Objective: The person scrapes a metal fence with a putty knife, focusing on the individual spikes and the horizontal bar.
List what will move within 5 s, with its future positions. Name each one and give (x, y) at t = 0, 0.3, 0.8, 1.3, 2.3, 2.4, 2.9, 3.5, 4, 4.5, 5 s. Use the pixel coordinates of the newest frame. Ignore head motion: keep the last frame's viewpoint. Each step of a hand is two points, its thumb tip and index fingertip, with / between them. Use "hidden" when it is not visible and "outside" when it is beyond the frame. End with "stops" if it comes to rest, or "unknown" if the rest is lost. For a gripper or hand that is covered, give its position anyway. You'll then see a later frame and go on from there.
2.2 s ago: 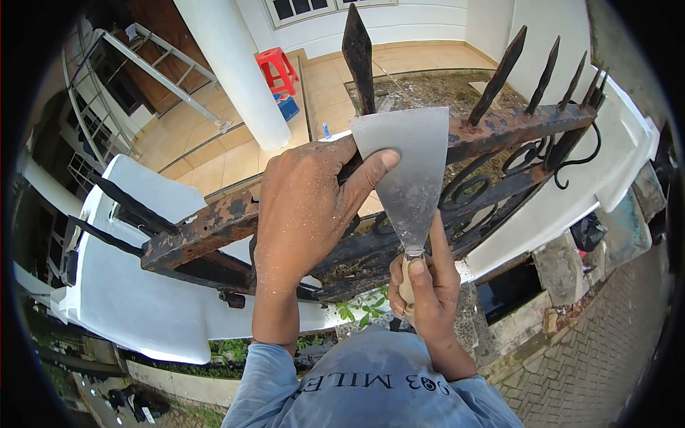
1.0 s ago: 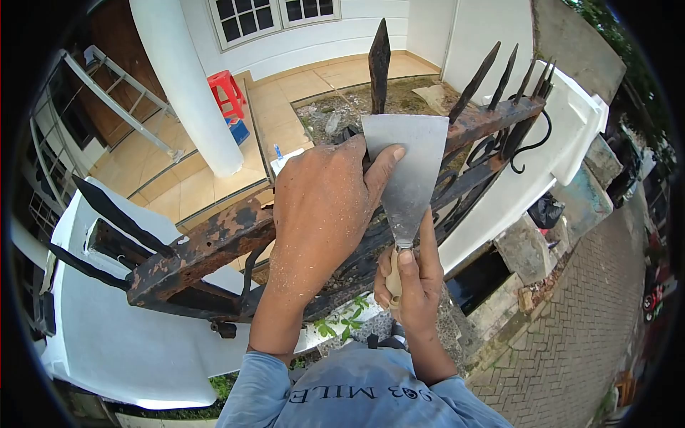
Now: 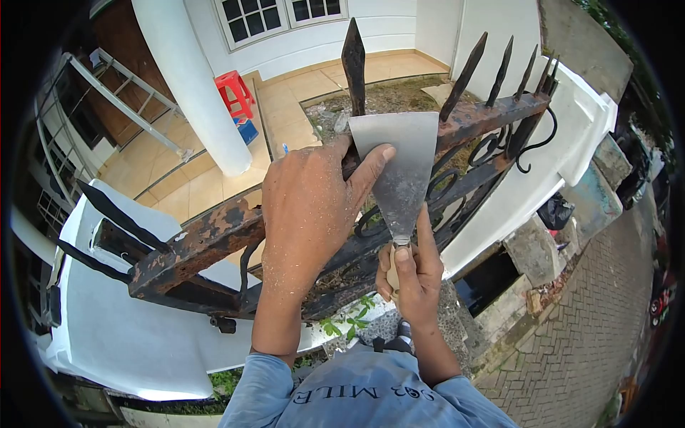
metal putty knife with wooden handle: (399, 194) (396, 187) (400, 188) (402, 174) (398, 162) (388, 147) (377, 141) (388, 146) (398, 152) (399, 144) (406, 138)
left hand: (383, 152)/(344, 164) (390, 154)/(349, 162) (396, 152)/(349, 169) (397, 138)/(354, 163) (389, 116)/(348, 140) (383, 112)/(346, 138) (371, 118)/(340, 141) (383, 112)/(344, 133) (382, 103)/(345, 92) (379, 94)/(342, 108) (391, 85)/(346, 86)
right hand: (398, 243)/(412, 199) (396, 240)/(409, 196) (409, 245)/(413, 199) (427, 214)/(405, 177) (431, 205)/(404, 167) (430, 192)/(398, 156) (430, 183)/(389, 156) (433, 182)/(398, 147) (428, 204)/(408, 164) (426, 198)/(414, 153) (434, 196)/(424, 149)

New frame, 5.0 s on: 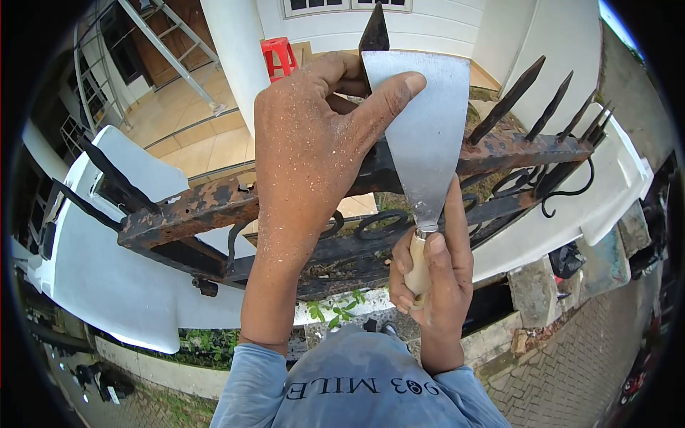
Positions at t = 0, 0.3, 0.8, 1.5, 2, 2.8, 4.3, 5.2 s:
metal putty knife with wooden handle: (423, 157) (425, 171) (425, 151) (433, 153) (430, 141) (432, 148) (424, 169) (423, 153)
left hand: (417, 92)/(369, 81) (422, 99)/(372, 91) (426, 83)/(363, 71) (435, 76)/(307, 5) (434, 68)/outside (433, 81)/(310, 6) (419, 94)/(304, 10) (425, 83)/outside
right hand: (436, 230)/(443, 172) (436, 240)/(443, 185) (440, 230)/(442, 169) (445, 223)/(452, 163) (440, 223)/(449, 159) (443, 230)/(451, 171) (431, 243)/(440, 187) (432, 232)/(443, 170)

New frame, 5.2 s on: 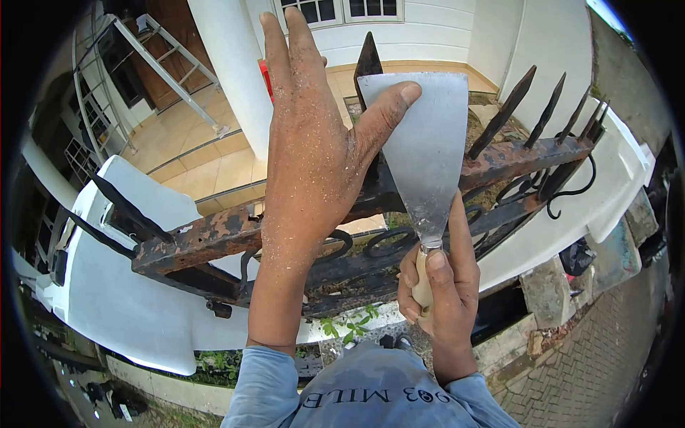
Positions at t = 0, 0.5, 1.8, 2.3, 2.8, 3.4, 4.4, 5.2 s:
metal putty knife with wooden handle: (424, 177) (425, 176) (427, 178) (426, 176) (427, 173) (432, 191) (426, 193) (424, 173)
left hand: (421, 107)/(296, 28) (421, 113)/(303, 33) (422, 104)/(305, 24) (419, 103)/(327, 30) (416, 146)/(366, 152) (420, 165)/(366, 91) (412, 168)/(356, 85) (407, 148)/(325, 58)
right hand: (436, 251)/(445, 189) (434, 252)/(444, 193) (441, 252)/(438, 195) (440, 248)/(440, 192) (441, 240)/(441, 187) (442, 258)/(450, 205) (435, 261)/(443, 207) (436, 245)/(441, 188)

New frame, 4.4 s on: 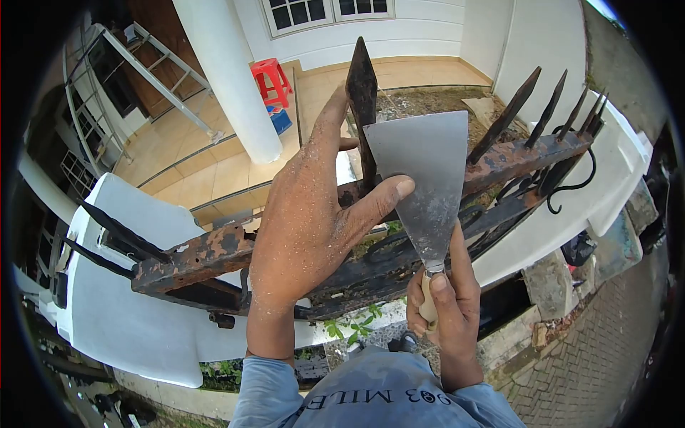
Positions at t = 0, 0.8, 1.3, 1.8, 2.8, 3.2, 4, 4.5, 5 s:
metal putty knife with wooden handle: (427, 205) (424, 186) (423, 183) (424, 159) (431, 168) (435, 162) (434, 169) (494, 189) (510, 265)
left hand: (412, 182)/(348, 93) (406, 161)/(314, 65) (406, 162)/(347, 88) (417, 134)/(348, 69) (422, 127)/(358, 71) (429, 122)/(362, 63) (427, 129)/(363, 74) (384, 29)/(352, 36) (377, 121)/(349, 97)
right hand: (438, 273)/(444, 215) (438, 258)/(442, 196) (439, 255)/(437, 194) (442, 244)/(437, 178) (451, 248)/(449, 183) (455, 248)/(453, 179) (455, 246)/(450, 181) (473, 257)/(491, 214) (493, 296)/(494, 284)

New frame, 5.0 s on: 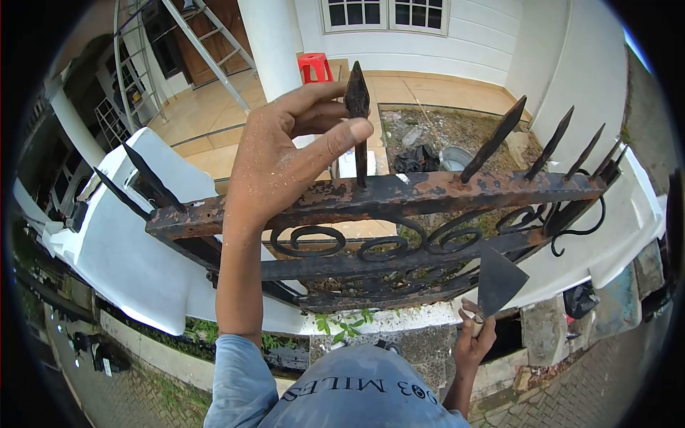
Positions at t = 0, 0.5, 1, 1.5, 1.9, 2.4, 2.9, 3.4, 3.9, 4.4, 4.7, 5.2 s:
metal putty knife with wooden handle: (493, 291) (486, 283) (473, 280) (464, 278) (458, 286) (454, 289) (447, 293) (436, 299) (411, 308) (472, 287) (512, 276) (531, 263)
left hand: (368, 128)/(355, 105) (354, 104)/(339, 75) (352, 132)/(340, 132) (362, 105)/(344, 91) (360, 105)/(340, 85) (377, 103)/(363, 86) (356, 104)/(352, 93) (373, 123)/(352, 108) (380, 150)/(358, 122) (359, 201)/(362, 205) (554, 160)/(554, 122) (562, 130)/(543, 114)
right hand: (469, 318)/(474, 306) (461, 312)/(462, 305) (450, 312)/(452, 304) (446, 312)/(445, 311) (443, 318)/(444, 308) (440, 321)/(442, 309) (436, 325)/(442, 309) (425, 332)/(432, 315) (392, 342)/(406, 325) (458, 321)/(470, 305) (503, 304)/(510, 291) (524, 293)/(524, 286)

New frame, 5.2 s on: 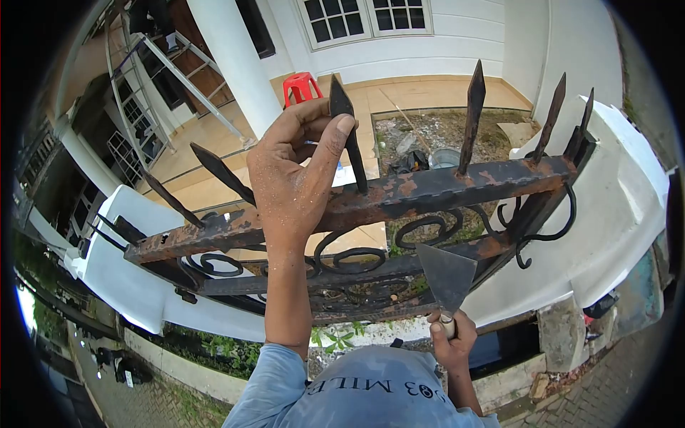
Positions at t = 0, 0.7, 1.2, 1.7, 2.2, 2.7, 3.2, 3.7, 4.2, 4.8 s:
metal putty knife with wooden handle: (447, 287) (403, 198) (402, 202) (402, 205) (402, 214) (400, 207) (400, 207) (399, 224) (396, 213) (397, 220)
left hand: (348, 116)/(333, 107) (364, 157)/(348, 128) (372, 141)/(360, 135) (374, 139)/(355, 134) (378, 154)/(363, 154) (374, 153)/(360, 158) (371, 158)/(353, 170) (373, 174)/(353, 166) (371, 163)/(351, 185) (373, 164)/(344, 199)
right hand: (433, 324)/(436, 314) (417, 271)/(407, 226) (411, 280)/(434, 220) (407, 277)/(432, 219) (407, 277)/(428, 224) (406, 273)/(423, 220) (405, 278)/(424, 220) (404, 287)/(423, 235) (400, 282)/(419, 232) (396, 281)/(423, 232)

